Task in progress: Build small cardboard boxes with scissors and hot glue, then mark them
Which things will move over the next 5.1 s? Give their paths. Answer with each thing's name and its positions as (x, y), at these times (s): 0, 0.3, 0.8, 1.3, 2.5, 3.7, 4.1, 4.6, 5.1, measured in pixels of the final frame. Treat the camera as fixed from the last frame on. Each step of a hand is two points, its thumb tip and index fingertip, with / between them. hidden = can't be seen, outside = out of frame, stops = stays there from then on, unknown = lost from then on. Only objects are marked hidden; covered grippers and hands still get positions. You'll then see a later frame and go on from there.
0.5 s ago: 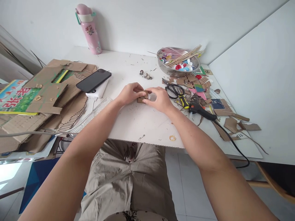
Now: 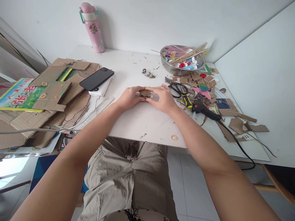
black hot glue gun: (203, 109) (203, 109) (203, 109) (203, 109) (220, 94) (156, 95) (156, 95) (158, 98) (162, 98)
right hand: (142, 98)/(140, 90) (143, 97)/(140, 95) (142, 97)/(140, 97) (142, 87)/(142, 91) (210, 98)/(211, 96) (143, 98)/(153, 102) (142, 99)/(155, 104) (144, 102)/(155, 108) (148, 101)/(161, 111)

